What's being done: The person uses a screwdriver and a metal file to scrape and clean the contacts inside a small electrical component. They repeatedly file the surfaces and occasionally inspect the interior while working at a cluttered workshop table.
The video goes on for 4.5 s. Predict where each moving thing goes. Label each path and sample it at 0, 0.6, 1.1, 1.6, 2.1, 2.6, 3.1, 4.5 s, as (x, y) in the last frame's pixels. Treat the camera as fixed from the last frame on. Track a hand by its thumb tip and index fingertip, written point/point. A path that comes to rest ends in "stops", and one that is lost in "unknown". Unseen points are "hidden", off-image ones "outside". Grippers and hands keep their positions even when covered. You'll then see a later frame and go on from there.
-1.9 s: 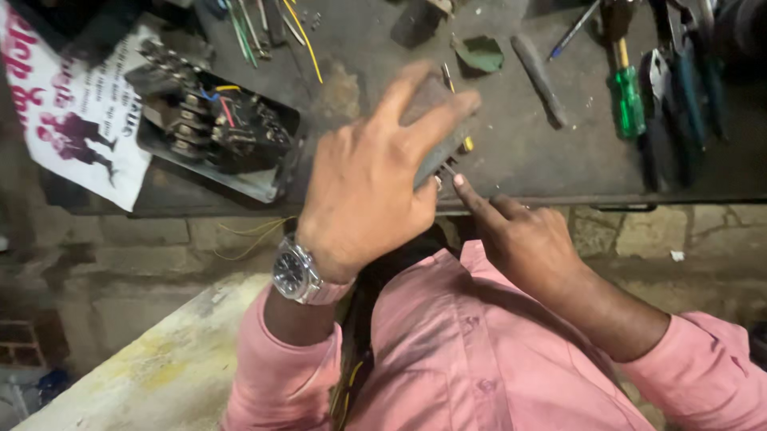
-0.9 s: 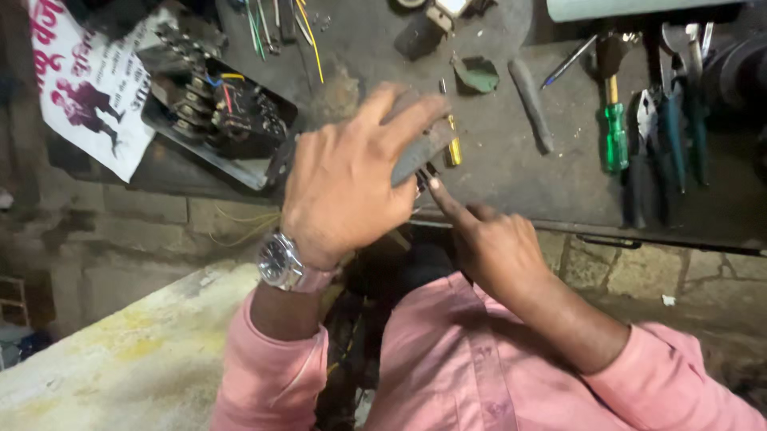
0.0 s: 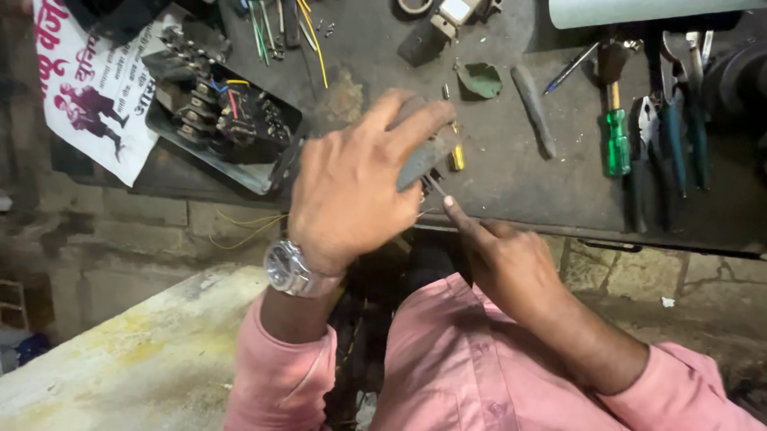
grey metal electrical contactor component: (422, 153) (423, 151) (429, 169) (440, 169) (446, 173) (448, 180) (431, 180) (397, 148)
flat metal file: (442, 195) (465, 217) (428, 195) (425, 195) (425, 204) (433, 204) (432, 185) (417, 199)
left hand: (411, 178)/(444, 105) (414, 180)/(442, 103) (426, 174)/(446, 113) (425, 171)/(449, 110) (425, 172)/(454, 109) (437, 181)/(465, 102) (415, 181)/(446, 102) (384, 148)/(401, 65)
right hand: (465, 238)/(441, 186) (484, 261)/(484, 207) (454, 235)/(451, 200) (453, 232)/(448, 201) (448, 235)/(444, 200) (454, 243)/(449, 192) (456, 234)/(455, 190) (426, 238)/(433, 196)

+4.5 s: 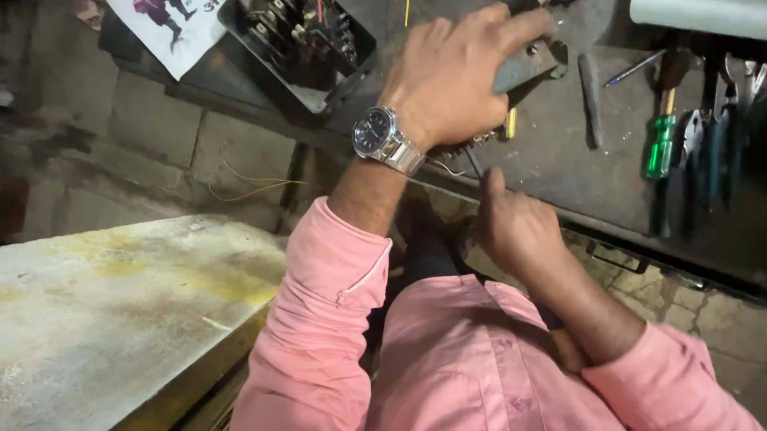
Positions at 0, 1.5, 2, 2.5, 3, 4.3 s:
grey metal electrical contactor component: (506, 93) (510, 109) (510, 109) (506, 105) (496, 98) (501, 93)
flat metal file: (478, 169) (471, 167) (471, 171) (470, 176) (473, 174) (461, 192)
left hand: (492, 92)/(544, 14) (496, 117)/(547, 42) (490, 122)/(545, 48) (483, 109)/(541, 34) (478, 108)/(527, 32) (477, 103)/(524, 45)
right hand: (476, 207)/(494, 169) (484, 201)/(487, 183) (482, 207)/(488, 171) (481, 209)/(487, 195) (483, 208)/(491, 194) (475, 242)/(487, 205)

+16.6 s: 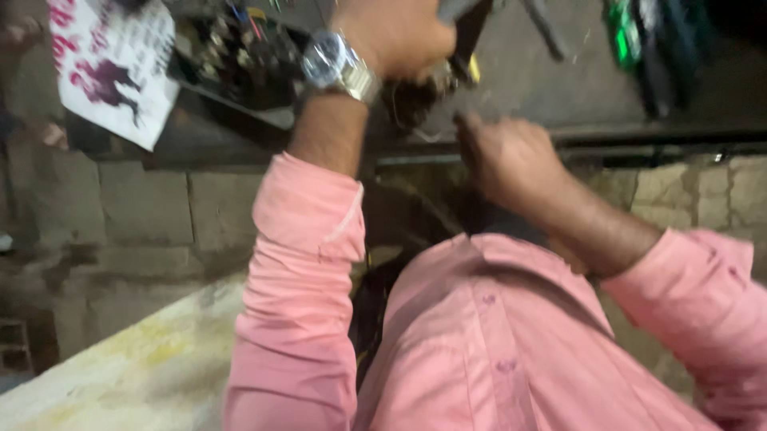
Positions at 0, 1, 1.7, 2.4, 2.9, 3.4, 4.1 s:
grey metal electrical contactor component: (453, 50) (463, 44) (448, 35) (454, 33) (446, 41) stops
flat metal file: (460, 123) (458, 124) (438, 120) stops
left hand: (425, 41)/(437, 17) (439, 31)/outside (423, 35)/outside (433, 30)/outside (470, 26)/outside (478, 16)/outside (479, 16)/outside
right hand: (466, 141)/(467, 122) (467, 149)/(472, 131) (453, 153)/(449, 123) (460, 150)/(458, 126) (457, 160)/(458, 131) (454, 146)/(456, 130) (456, 151)/(459, 132)

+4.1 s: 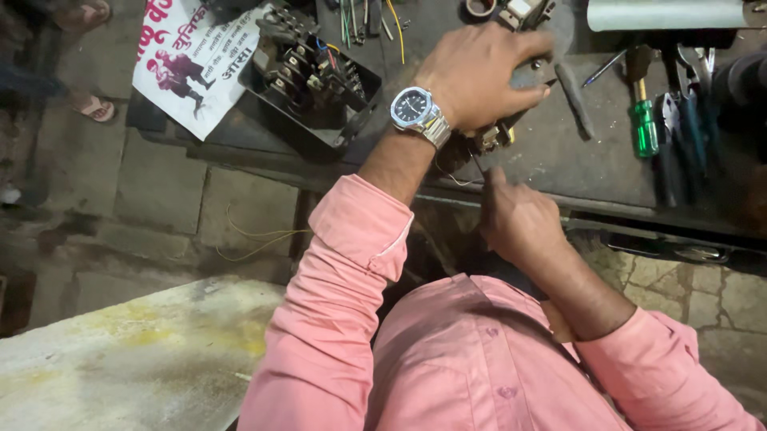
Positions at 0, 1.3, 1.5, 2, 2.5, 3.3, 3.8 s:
flat metal file: (481, 169) (488, 165) (485, 166) (484, 164) (485, 166) (484, 175) (585, 241)
left hand: (543, 89)/(546, 40) (542, 92)/(549, 41) (544, 92)/(550, 38) (540, 93)/(549, 43) (545, 93)/(553, 44) (547, 88)/(555, 43) (557, 76)/(535, 49)
right hand: (491, 198)/(497, 182) (497, 194)/(499, 180) (497, 197)/(500, 185) (496, 195)/(499, 183) (497, 194)/(500, 186) (495, 202)/(499, 188) (578, 270)/(584, 265)

